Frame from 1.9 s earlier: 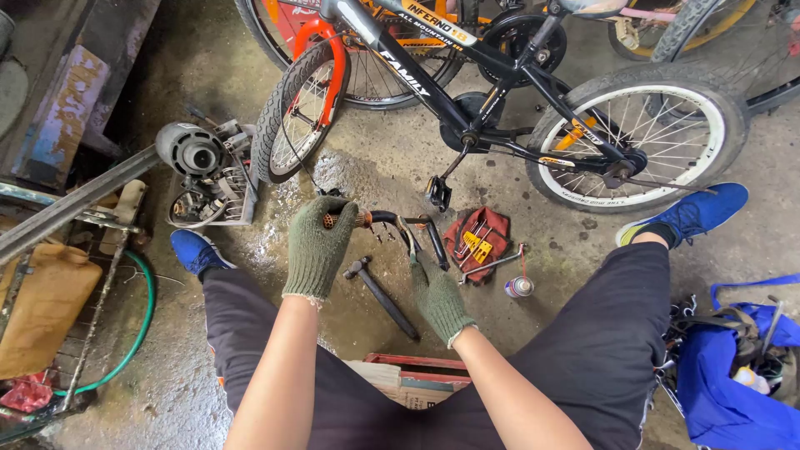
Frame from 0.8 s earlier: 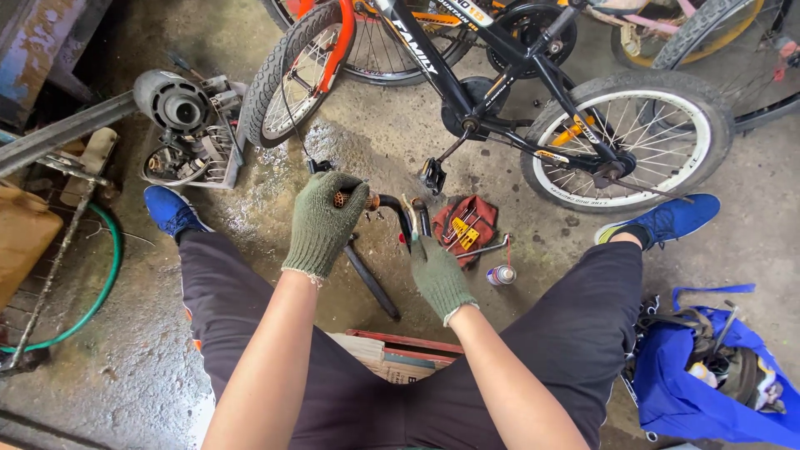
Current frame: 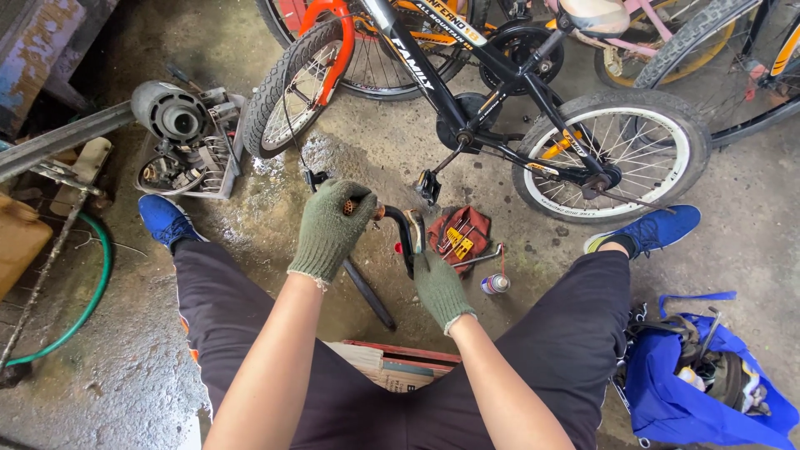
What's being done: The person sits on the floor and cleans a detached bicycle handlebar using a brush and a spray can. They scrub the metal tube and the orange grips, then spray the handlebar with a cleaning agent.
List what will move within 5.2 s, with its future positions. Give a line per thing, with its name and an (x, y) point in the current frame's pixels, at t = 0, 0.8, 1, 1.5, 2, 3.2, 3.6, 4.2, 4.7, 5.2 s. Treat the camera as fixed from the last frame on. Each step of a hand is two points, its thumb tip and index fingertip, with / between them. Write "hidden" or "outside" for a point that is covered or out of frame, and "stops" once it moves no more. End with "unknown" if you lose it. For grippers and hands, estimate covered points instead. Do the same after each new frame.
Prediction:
old toothbrush: (419, 238) (419, 239) (414, 240) (415, 238) (415, 238) (421, 241) (416, 236) (412, 239) (409, 231) (405, 228)
right hand: (418, 259)/(417, 270) (418, 265)/(419, 230) (414, 265)/(417, 227) (414, 263)/(418, 221) (413, 265)/(418, 220) (422, 264)/(421, 228) (413, 255)/(414, 232) (405, 254)/(409, 239) (406, 249)/(406, 237) (399, 251)/(399, 240)

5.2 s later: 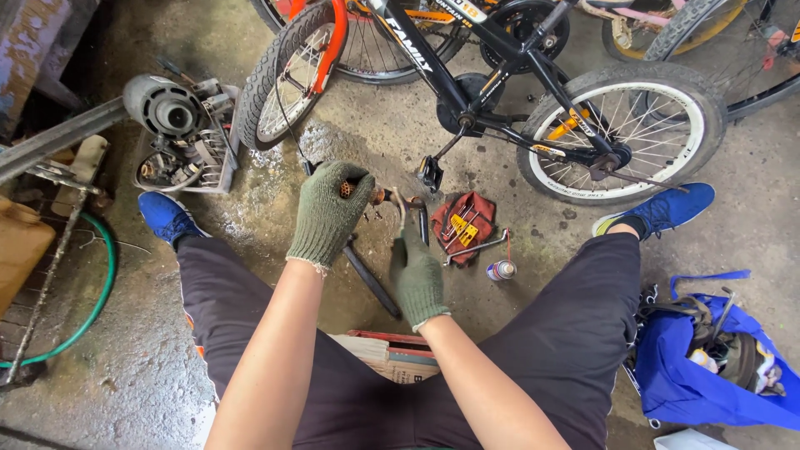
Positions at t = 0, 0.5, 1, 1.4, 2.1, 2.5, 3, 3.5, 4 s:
old toothbrush: (402, 216) (403, 211) (413, 222) (404, 217) (425, 239) (428, 206) (429, 200) (438, 259) (441, 258)
left hand: (370, 180)/(365, 176) (373, 175)/(369, 173) (369, 180)/(363, 176) (369, 181)/(365, 177) (381, 168)/(375, 164) (388, 167)/(381, 161) (376, 165)/(373, 161) (363, 154)/(359, 150) (367, 149)/(363, 146)
right hand: (397, 240)/(397, 228) (400, 236)/(399, 219) (412, 245)/(413, 217) (401, 237)/(401, 225) (447, 257)/(437, 237) (454, 220)/(441, 202) (454, 223)/(450, 211) (451, 272)/(450, 262) (441, 276)/(444, 278)

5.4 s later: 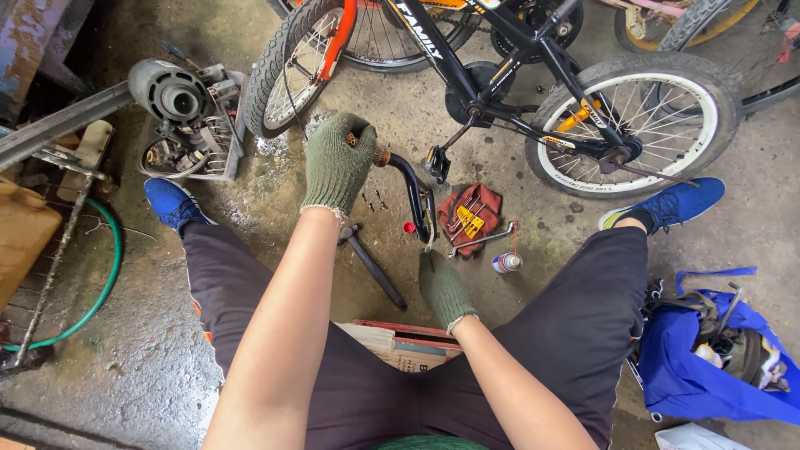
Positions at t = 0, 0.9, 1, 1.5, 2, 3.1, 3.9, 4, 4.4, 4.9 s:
black handlebar with orange grips: (415, 200) (416, 199) (415, 197) (413, 201) (414, 202) (406, 211) (384, 239) (369, 238) (361, 226) (372, 217)
old toothbrush: (430, 241) (423, 189) (419, 188) (414, 200) (418, 202) (406, 209) (400, 236) (403, 242) (388, 242) (403, 242)
left hand: (371, 130)/(367, 129) (386, 140)/(382, 137) (388, 142)/(385, 138) (381, 145)/(377, 142) (385, 146)/(380, 141) (370, 171)/(367, 163) (350, 190)/(335, 166) (354, 193)/(335, 167) (355, 177)/(348, 172) (371, 163)/(360, 155)
right hand: (420, 256)/(420, 266) (415, 215)/(414, 201) (412, 208)/(406, 204) (412, 217)/(413, 204) (411, 217)/(413, 220) (405, 246)/(404, 233) (397, 260)/(409, 259) (402, 265)/(410, 263) (394, 261)/(392, 260) (410, 263)/(414, 260)

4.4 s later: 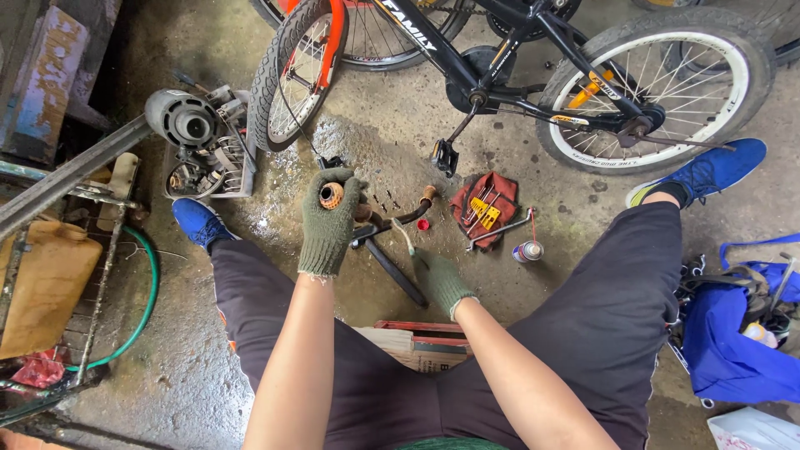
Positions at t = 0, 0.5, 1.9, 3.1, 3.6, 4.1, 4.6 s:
black handlebar with orange grips: (370, 230) (381, 220) (388, 210) (391, 212) (394, 209) (391, 209) (396, 213)
old toothbrush: (408, 241) (425, 239) (403, 224) (406, 224) (406, 218) (399, 229) (411, 230)
left hand: (359, 182)/(352, 177) (376, 165)/(363, 158) (404, 167)/(388, 155) (398, 160)/(385, 149) (398, 163)/(388, 146) (408, 157)/(389, 145) (413, 158)/(397, 151)
right hand: (415, 260)/(414, 259) (433, 261)/(437, 256) (404, 241)/(405, 240) (406, 244)/(401, 241) (401, 237)/(395, 228) (394, 250)/(394, 249) (406, 248)/(408, 247)

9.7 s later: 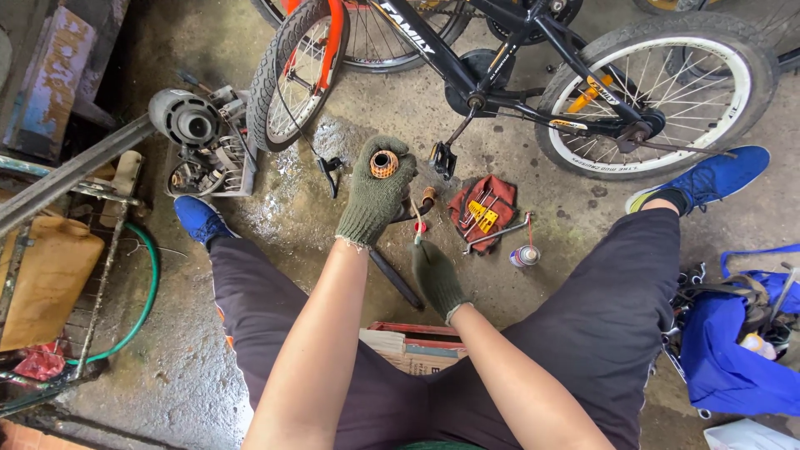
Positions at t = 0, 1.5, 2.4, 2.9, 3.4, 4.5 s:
black handlebar with orange grips: (401, 214) (400, 217) (419, 197) (430, 201) (436, 204) (440, 198)
old toothbrush: (419, 226) (432, 229) (427, 227) (437, 219) (449, 213) (456, 257)
left hand: (416, 158)/(403, 149) (417, 149)/(406, 143) (436, 109)/(423, 108) (448, 136)/(436, 117) (439, 142)/(416, 118) (426, 125)/(406, 125)
right hand: (414, 247)/(412, 252) (435, 245)/(442, 249) (443, 241)/(450, 242) (437, 242)/(454, 231) (459, 232)/(461, 220) (476, 267)/(479, 262)

